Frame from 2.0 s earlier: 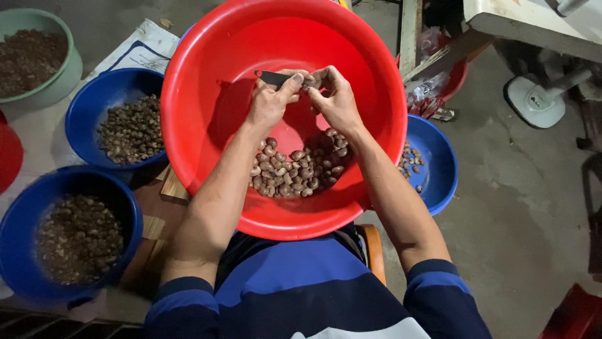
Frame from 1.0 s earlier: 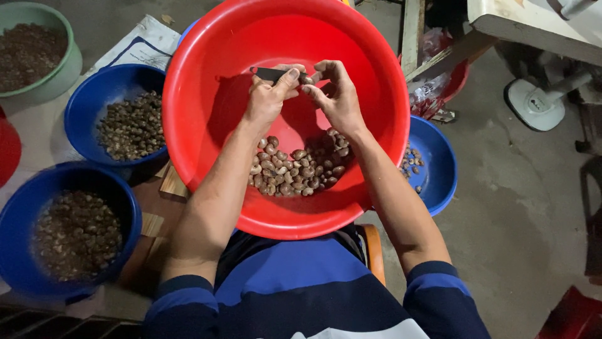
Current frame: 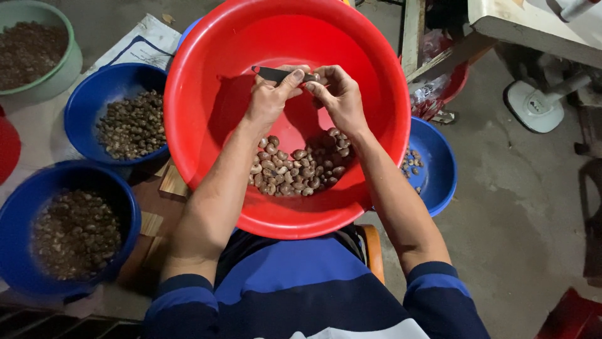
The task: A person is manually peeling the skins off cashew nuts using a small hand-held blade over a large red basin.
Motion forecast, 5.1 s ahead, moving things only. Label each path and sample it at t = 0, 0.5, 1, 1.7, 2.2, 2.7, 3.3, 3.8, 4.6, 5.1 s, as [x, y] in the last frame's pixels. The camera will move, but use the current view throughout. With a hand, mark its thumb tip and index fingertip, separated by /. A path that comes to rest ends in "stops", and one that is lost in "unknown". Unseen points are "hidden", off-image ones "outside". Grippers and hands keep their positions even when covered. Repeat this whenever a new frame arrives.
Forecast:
brown cashew nut: [314, 77] [314, 78] [317, 72] [413, 136] hidden hidden hidden hidden hidden hidden
brown cashew nut: hidden hidden hidden hidden hidden hidden [319, 91] [311, 72] stops
right hand: [308, 83]/[313, 76] [308, 84]/[316, 79] [312, 81]/[321, 73] [414, 132]/[420, 134] [375, 75]/[376, 62] [338, 113]/[334, 102] [322, 92]/[321, 85] [315, 81]/[316, 66] [310, 81]/[308, 74] [311, 81]/[311, 77]

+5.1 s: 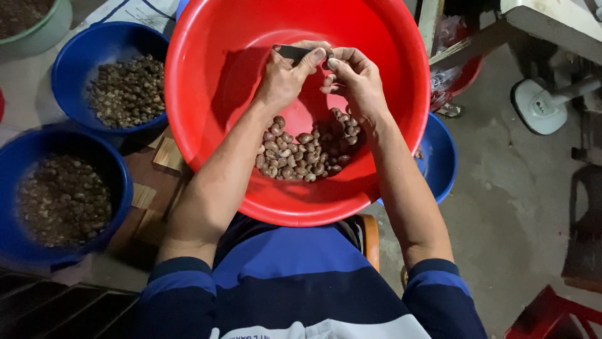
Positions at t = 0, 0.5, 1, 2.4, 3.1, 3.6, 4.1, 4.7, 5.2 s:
brown cashew nut: [329, 57] [328, 58] [332, 60] [430, 135] hidden hidden hidden hidden hidden
brown cashew nut: hidden hidden hidden hidden hidden [329, 69] [329, 56] [328, 62] [329, 66]
left hand: [321, 50]/[327, 46] [322, 53]/[327, 49] [322, 56]/[327, 50] [324, 60]/[324, 59] [319, 64]/[324, 62] [316, 53]/[320, 50] [321, 55]/[325, 51] stops
right hand: [329, 62]/[330, 57] [325, 65]/[334, 59] [323, 65]/[328, 51] [430, 132]/[440, 130] [340, 108]/[355, 90] [326, 74]/[326, 71] [328, 61]/[329, 52] [326, 67]/[324, 52] [322, 71]/[324, 56]

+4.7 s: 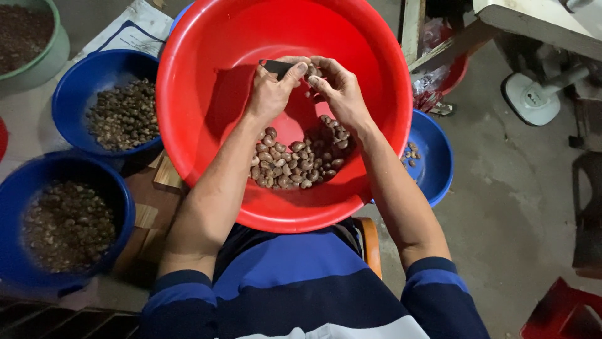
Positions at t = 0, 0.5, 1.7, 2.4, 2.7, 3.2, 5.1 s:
small dark peeling blade: [281, 68] [282, 70] [279, 65] [281, 69] [278, 63] hidden [282, 219]
brown cashew nut: [311, 72] [312, 75] [309, 72] [316, 73] [358, 54] [420, 143] hidden
right hand: [310, 76]/[307, 62] [306, 80]/[307, 67] [307, 82]/[308, 69] [320, 77]/[312, 73] [362, 61]/[357, 50] [418, 146]/[422, 144] [377, 131]/[377, 122]

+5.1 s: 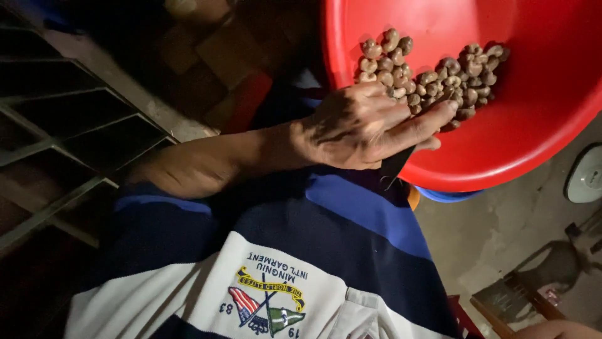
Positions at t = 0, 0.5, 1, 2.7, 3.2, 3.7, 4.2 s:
small dark peeling blade: [396, 164] hidden hidden hidden hidden hidden outside
left hand: [436, 142]/[451, 108] [577, 9]/outside outside outside unknown

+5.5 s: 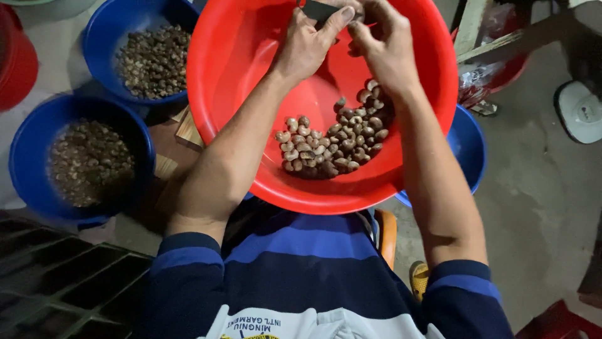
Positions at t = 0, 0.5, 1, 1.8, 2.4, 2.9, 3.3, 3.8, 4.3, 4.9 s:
small dark peeling blade: [323, 11] outside outside [306, 22] [359, 46] [348, 56] [335, 65] [330, 64] [326, 65] [322, 33]
brown cashew nut: [358, 16] outside [366, 5] [358, 55] [391, 75] [372, 71] [359, 72] [353, 75] [352, 72] [400, 55]
left hand: [350, 9]/[361, 5] outside outside [334, 22]/[341, 17] [384, 46]/[385, 42] [368, 59]/[369, 57] [352, 65]/[354, 60] [348, 64]/[348, 62] [343, 62]/[345, 63] [338, 37]/[342, 36]
right hand: [351, 19]/[349, 4] outside [361, 14]/outside [361, 63]/[360, 51] [388, 84]/[396, 65] [374, 75]/[373, 63] [361, 73]/[357, 66] [358, 77]/[354, 67] [356, 70]/[353, 65] [396, 63]/[404, 49]

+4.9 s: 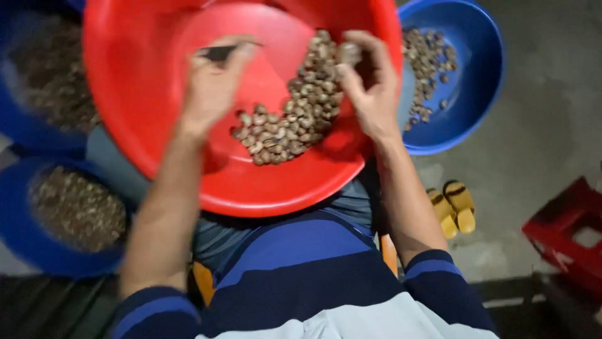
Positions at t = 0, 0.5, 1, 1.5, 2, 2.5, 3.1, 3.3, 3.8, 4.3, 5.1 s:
small dark peeling blade: [222, 52] [115, 20] [137, 134] [234, 52] [221, 56] [221, 57] [230, 66] [234, 68] [237, 67] [213, 54] [218, 54]
brown cashew nut: hidden hidden hidden hidden hidden [265, 68] [272, 61] [275, 62] [282, 65] [336, 50] hidden
left hand: [248, 46]/[254, 40] [140, 14]/[136, 4] [155, 102]/[159, 89] [244, 49]/[247, 41] [236, 53]/[241, 49] [244, 56]/[252, 48] [254, 64]/[264, 54] [256, 66]/[266, 57] [259, 63]/[268, 57] [238, 50]/[246, 44] [240, 50]/[246, 41]
right hand: [346, 69]/[353, 41] [429, 96]/[435, 77] [361, 19]/outside [259, 98]/[257, 57] [277, 86]/[277, 77] [268, 76]/[271, 74] [275, 70]/[276, 57] [277, 72]/[278, 59] [279, 71]/[289, 67] [339, 65]/[347, 58] [301, 84]/[298, 63]

